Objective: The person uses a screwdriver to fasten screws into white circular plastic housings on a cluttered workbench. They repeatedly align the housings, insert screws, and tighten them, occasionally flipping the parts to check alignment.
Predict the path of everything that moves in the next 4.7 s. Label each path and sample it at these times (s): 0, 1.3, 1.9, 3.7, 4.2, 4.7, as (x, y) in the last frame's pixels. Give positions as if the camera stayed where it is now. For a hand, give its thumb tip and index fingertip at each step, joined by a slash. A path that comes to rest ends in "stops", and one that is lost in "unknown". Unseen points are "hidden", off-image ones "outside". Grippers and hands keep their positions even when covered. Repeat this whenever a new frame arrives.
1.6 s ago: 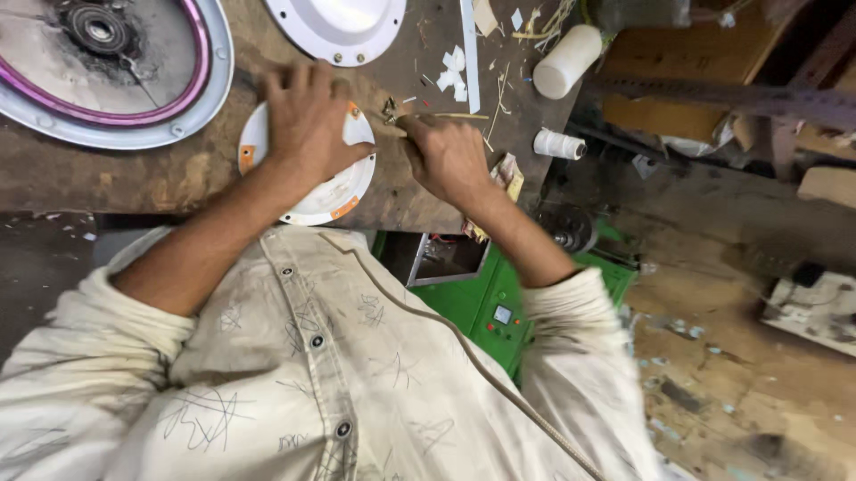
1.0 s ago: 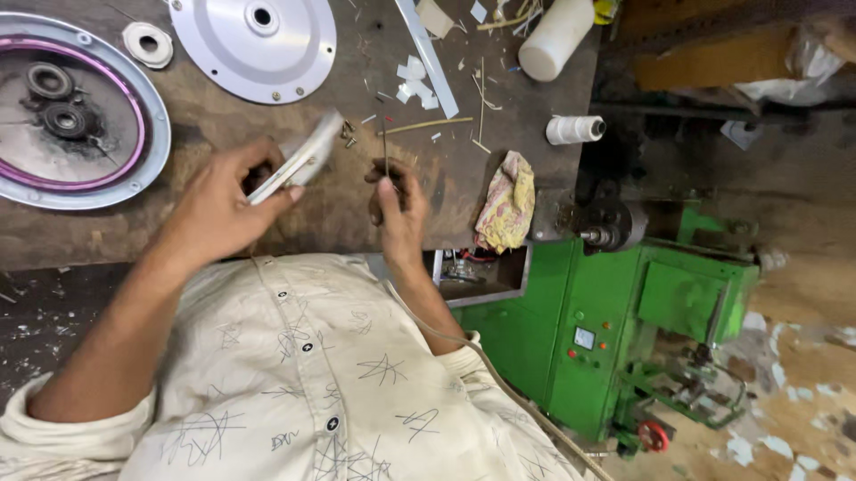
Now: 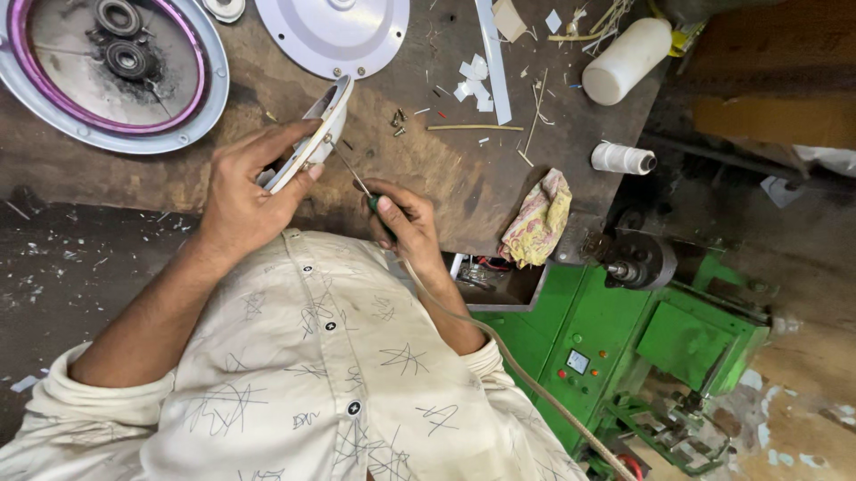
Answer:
white round housing with orange tabs: (310, 136) (303, 131) (304, 133) hidden hidden (266, 99)
green-handled screwdriver: (370, 196) (381, 170) (389, 177) hidden hidden (446, 183)
right hand: (385, 201)/(366, 185) (411, 179)/(422, 163) (408, 201)/(429, 181) unknown

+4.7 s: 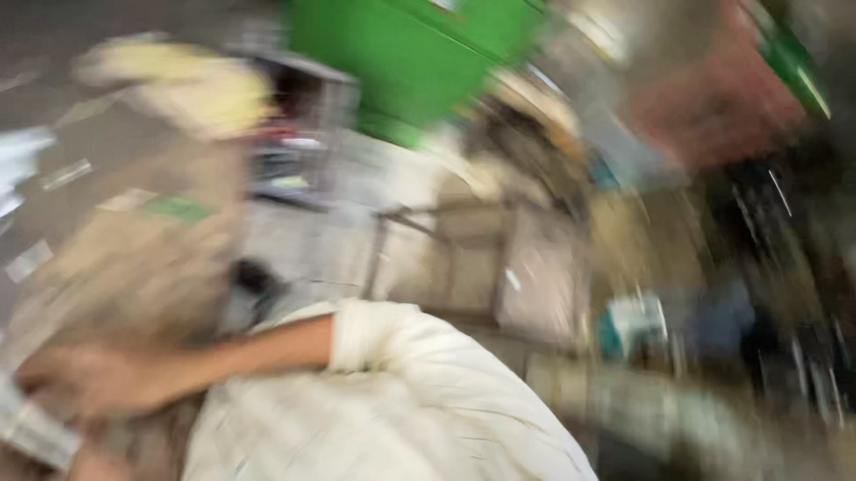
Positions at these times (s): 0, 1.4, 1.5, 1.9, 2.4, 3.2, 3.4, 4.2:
white round housing with orange tabs: (29, 425) (136, 362) (144, 371) stops
left hand: (89, 398)/(38, 398) (20, 346)/outside outside outside outside outside stops
right hand: (68, 414)/(35, 398) (1, 285)/outside outside outside outside outside outside outside

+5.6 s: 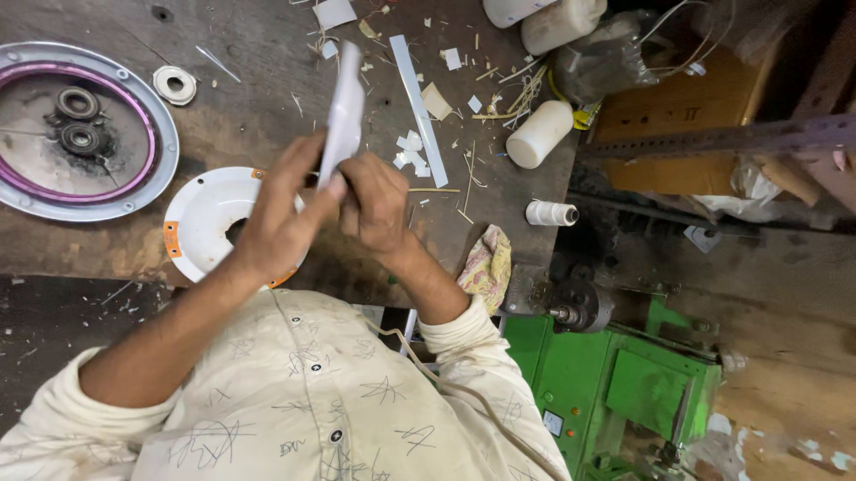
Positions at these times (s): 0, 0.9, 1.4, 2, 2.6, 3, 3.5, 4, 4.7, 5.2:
pale lavender round housing: (342, 120) (331, 179) (303, 180) (312, 185) (301, 174) (311, 180) (308, 175) (292, 168) (311, 181) (300, 181)
left hand: (334, 186)/(334, 139) (347, 272)/(357, 213) (334, 281)/(340, 228) (344, 280)/(352, 235) (340, 265)/(349, 225) (347, 277)/(356, 234) (346, 276)/(354, 234) (336, 266)/(343, 226) (345, 280)/(351, 240) (341, 279)/(344, 241)
right hand: (332, 181)/(339, 170) (384, 229)/(393, 221) (400, 239)/(384, 246) (386, 251)/(387, 233) (370, 247)/(379, 229) (384, 246)/(398, 230) (389, 251)/(389, 227) (409, 239)/(392, 231) (397, 260)/(387, 246) (388, 262)/(382, 243)

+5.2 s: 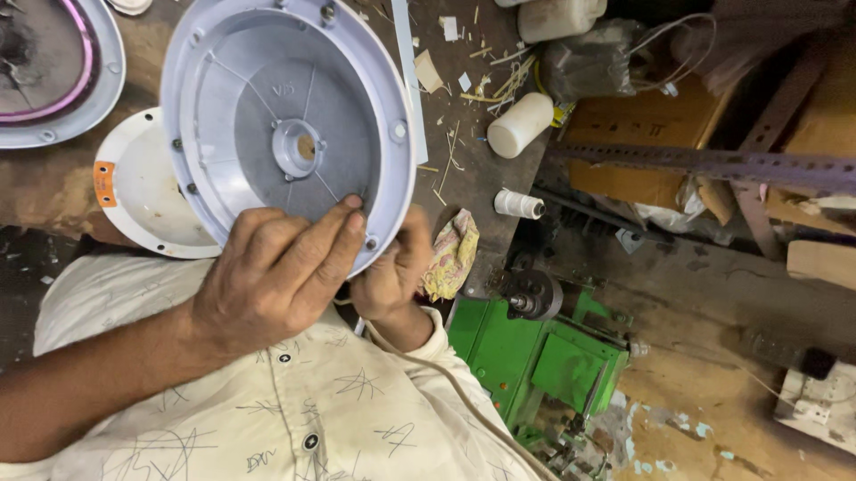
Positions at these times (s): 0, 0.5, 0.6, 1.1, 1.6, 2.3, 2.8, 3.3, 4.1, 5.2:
white round housing with orange tabs: (154, 184) (154, 184) (154, 184) (154, 184) (154, 184) (210, 184) (194, 179) stops
pale lavender round housing: (289, 134) (300, 138) (302, 127) hidden hidden (245, 23) stops
green-handled screwdriver: hidden hidden hidden (407, 246) (407, 246) (411, 221) (310, 157) (224, 143) (215, 141) (190, 113)
small metal screw: (372, 243) (371, 251) (364, 226) hidden hidden hidden hidden hidden hidden hidden
left hand: (338, 255)/(351, 214) (340, 257)/(358, 218) (318, 233)/(338, 189) unknown
right hand: (388, 241)/(379, 218) (388, 249)/(372, 207) (397, 229)/(363, 203) (348, 147)/(353, 140) (307, 185)/(311, 175) (384, 247)/(400, 218) (340, 167)/(341, 148) (318, 163)/(311, 147) (322, 162)/(307, 148) (304, 151)/(314, 149)

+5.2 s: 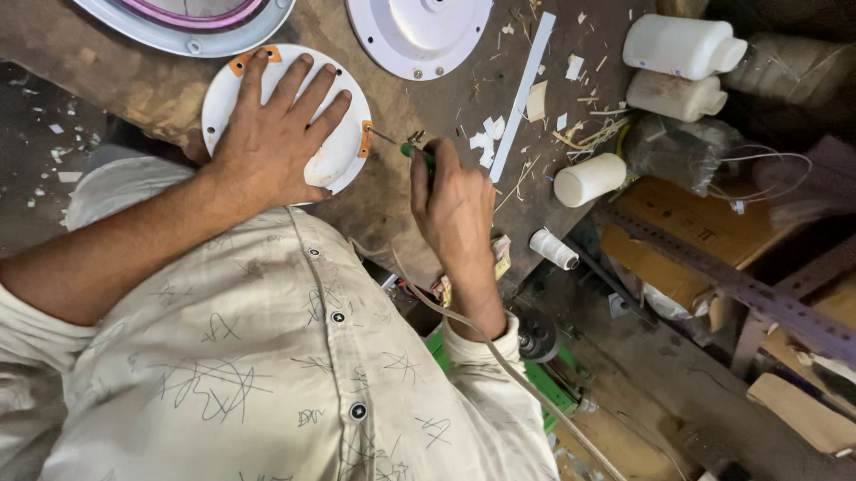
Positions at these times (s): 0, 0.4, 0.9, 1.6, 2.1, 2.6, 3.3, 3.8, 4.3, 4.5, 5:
white round housing with orange tabs: (286, 124) (285, 122) (280, 106) (290, 97) (291, 102) (278, 104) (253, 114) (255, 113) (266, 119) (261, 114) (268, 117)
green-handled screwdriver: (408, 148) (396, 142) hidden hidden hidden (480, 186) (433, 213) stops
left hand: (323, 194)/(342, 94) (321, 193)/(342, 91) (356, 169)/(372, 130) (369, 107)/(382, 84) (369, 111)/(386, 92) (375, 104)/(380, 93) (322, 121)/(326, 99) (323, 122)/(327, 101) (340, 126)/(339, 104) (335, 119)/(333, 100) (343, 126)/(344, 100)
right hand: (418, 157)/(426, 156) (416, 166)/(403, 148) (404, 153)/(405, 145) (381, 24)/(379, 3) (383, 38)/(378, 35) (460, 174)/(469, 168) (420, 211)/(429, 211) (420, 210)/(430, 209) (422, 208)/(432, 206) stops

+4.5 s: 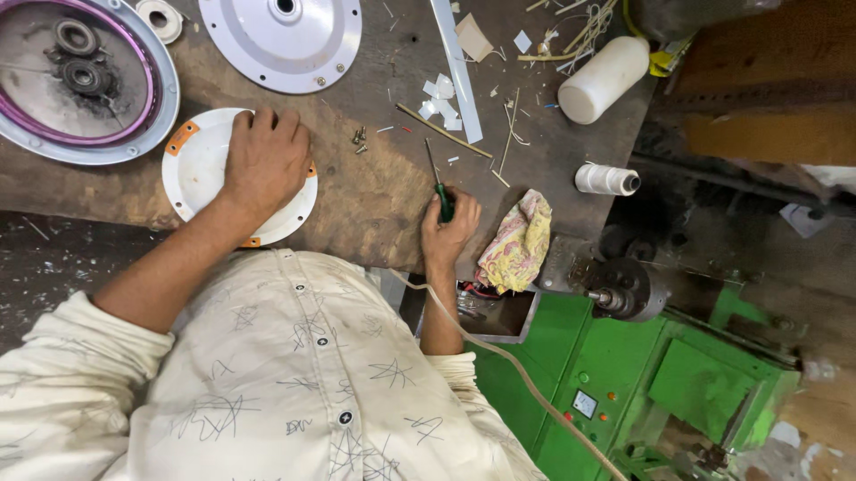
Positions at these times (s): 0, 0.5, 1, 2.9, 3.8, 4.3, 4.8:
pale lavender round housing: (281, 21) (281, 21) (281, 21) hidden (240, 46) (247, 56) (262, 68)
right hand: (437, 197)/(446, 190) (440, 195)/(450, 188) (443, 193)/(452, 188) (371, 37)/(371, 35) (320, 174)/(320, 156) (315, 174)/(316, 159) (326, 172)/(327, 159)

